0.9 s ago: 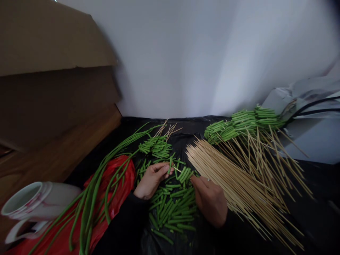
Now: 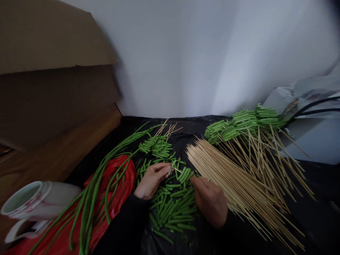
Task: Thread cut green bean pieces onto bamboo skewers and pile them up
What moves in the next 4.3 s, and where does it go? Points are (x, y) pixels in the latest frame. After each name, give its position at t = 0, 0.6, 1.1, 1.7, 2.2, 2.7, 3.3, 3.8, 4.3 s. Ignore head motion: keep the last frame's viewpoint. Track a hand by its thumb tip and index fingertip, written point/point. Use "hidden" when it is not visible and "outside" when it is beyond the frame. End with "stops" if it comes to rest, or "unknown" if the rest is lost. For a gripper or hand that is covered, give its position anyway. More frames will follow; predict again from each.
cut green bean piece: (172, 168) (172, 168) (173, 170) (173, 170) (175, 173) (179, 175) (182, 171) stops
left hand: (173, 168)/(173, 165) (172, 168)/(172, 164) (174, 170)/(174, 167) (174, 169)/(173, 168) (175, 172)/(173, 172) (178, 176)/(176, 176) (160, 160)/(160, 160) (160, 167)/(160, 168) (169, 165)/(170, 162)

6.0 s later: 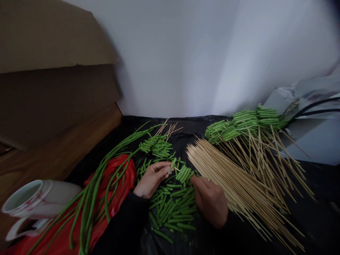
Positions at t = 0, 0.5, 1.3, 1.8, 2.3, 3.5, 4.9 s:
cut green bean piece: (173, 165) (172, 166) (174, 167) (175, 169) (176, 171) (179, 169) (179, 170)
left hand: (171, 167)/(173, 164) (172, 167)/(172, 165) (173, 168)/(173, 166) (175, 171)/(173, 170) (176, 173)/(174, 172) (155, 166)/(154, 168) (171, 167)/(172, 162)
right hand: (197, 184)/(190, 180) (195, 184)/(190, 183) (196, 185)/(189, 184) (197, 187)/(189, 187) (197, 188)/(189, 189) (199, 185)/(190, 182) (196, 183)/(190, 181)

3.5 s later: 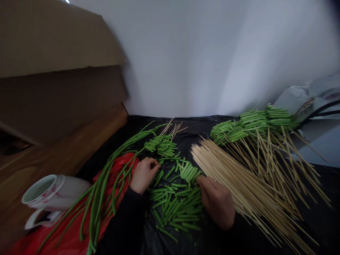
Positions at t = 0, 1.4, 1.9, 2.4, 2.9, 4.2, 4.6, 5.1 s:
cut green bean piece: hidden (177, 161) (179, 163) (178, 163) (178, 164) (180, 166) (180, 167) (182, 169)
left hand: (160, 165)/(159, 167) (176, 166)/(177, 161) (177, 166)/(178, 162) (177, 166)/(179, 162) (177, 167)/(178, 163) (178, 169)/(178, 166) (179, 171)/(178, 168) (182, 173)/(180, 171)

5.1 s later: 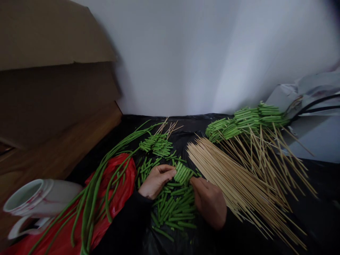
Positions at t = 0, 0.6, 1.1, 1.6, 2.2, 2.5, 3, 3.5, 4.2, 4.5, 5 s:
bamboo skewer loaded with green beans: (183, 174) (189, 166) (188, 167) (187, 167) (184, 170) (184, 171) (183, 171) (183, 170) (183, 172) (183, 171) (177, 166)
cut green bean piece: (177, 168) (183, 161) (182, 163) (181, 163) (178, 166) (178, 167) (178, 167) (178, 167) hidden hidden hidden
cut green bean piece: hidden hidden hidden (167, 159) (171, 162) (173, 162) (174, 164) (174, 164) (176, 166) (177, 165) (170, 161)
left hand: (178, 172)/(176, 171) (175, 170)/(176, 160) (174, 167)/(175, 161) (167, 163)/(166, 156) (171, 164)/(171, 162) (171, 165)/(172, 163) (173, 166)/(173, 164) (173, 167)/(173, 164) (175, 169)/(174, 165) (175, 168)/(175, 165) (168, 162)/(167, 161)
right hand: (195, 184)/(189, 184) (201, 176)/(197, 179) (200, 177)/(195, 180) (199, 179)/(193, 178) (197, 181)/(190, 178) stops

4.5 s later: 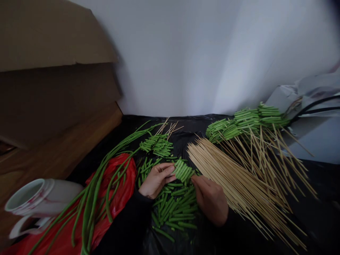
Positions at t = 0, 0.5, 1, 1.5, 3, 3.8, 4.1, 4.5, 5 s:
bamboo skewer loaded with green beans: (183, 171) (177, 166) (177, 168) (177, 167) (152, 139) stops
thin bamboo skewer: hidden hidden hidden hidden hidden hidden (202, 171) (197, 166) (195, 168)
cut green bean piece: (177, 166) (170, 161) (170, 162) (170, 162) hidden hidden hidden hidden hidden
left hand: (176, 168)/(176, 165) (168, 162)/(168, 161) (170, 164)/(167, 163) (169, 164)/(168, 163) (151, 143)/(144, 144) (169, 160)/(170, 160) (177, 166)/(172, 169) (178, 172)/(175, 173) (173, 166)/(173, 166)
right hand: (196, 182)/(190, 181) (198, 182)/(190, 179) (199, 183)/(191, 181) (200, 183)/(192, 179) (203, 180)/(193, 173) (207, 174)/(208, 178) (209, 173)/(209, 177) (205, 174)/(202, 175) (205, 177)/(198, 171)

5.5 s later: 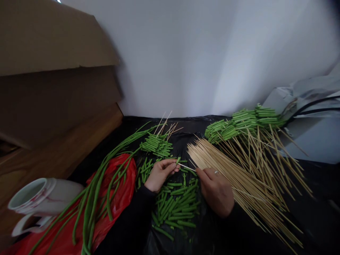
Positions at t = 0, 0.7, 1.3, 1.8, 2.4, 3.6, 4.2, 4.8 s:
cut green bean piece: (177, 162) (181, 164) (182, 164) (182, 165) (183, 168) (184, 168) (195, 169) (193, 171)
left hand: (179, 165)/(179, 162) (181, 168)/(182, 164) (182, 168)/(183, 165) (183, 169)/(183, 167) (184, 171)/(184, 170) (184, 169)/(183, 171) (174, 162)/(177, 158) (176, 165)/(179, 164)
right hand: (202, 176)/(196, 171) (202, 180)/(193, 172) (202, 179)/(193, 172) (200, 180)/(193, 176) (200, 182)/(192, 178) (201, 181)/(192, 178) (203, 176)/(197, 172) (201, 177)/(195, 173)

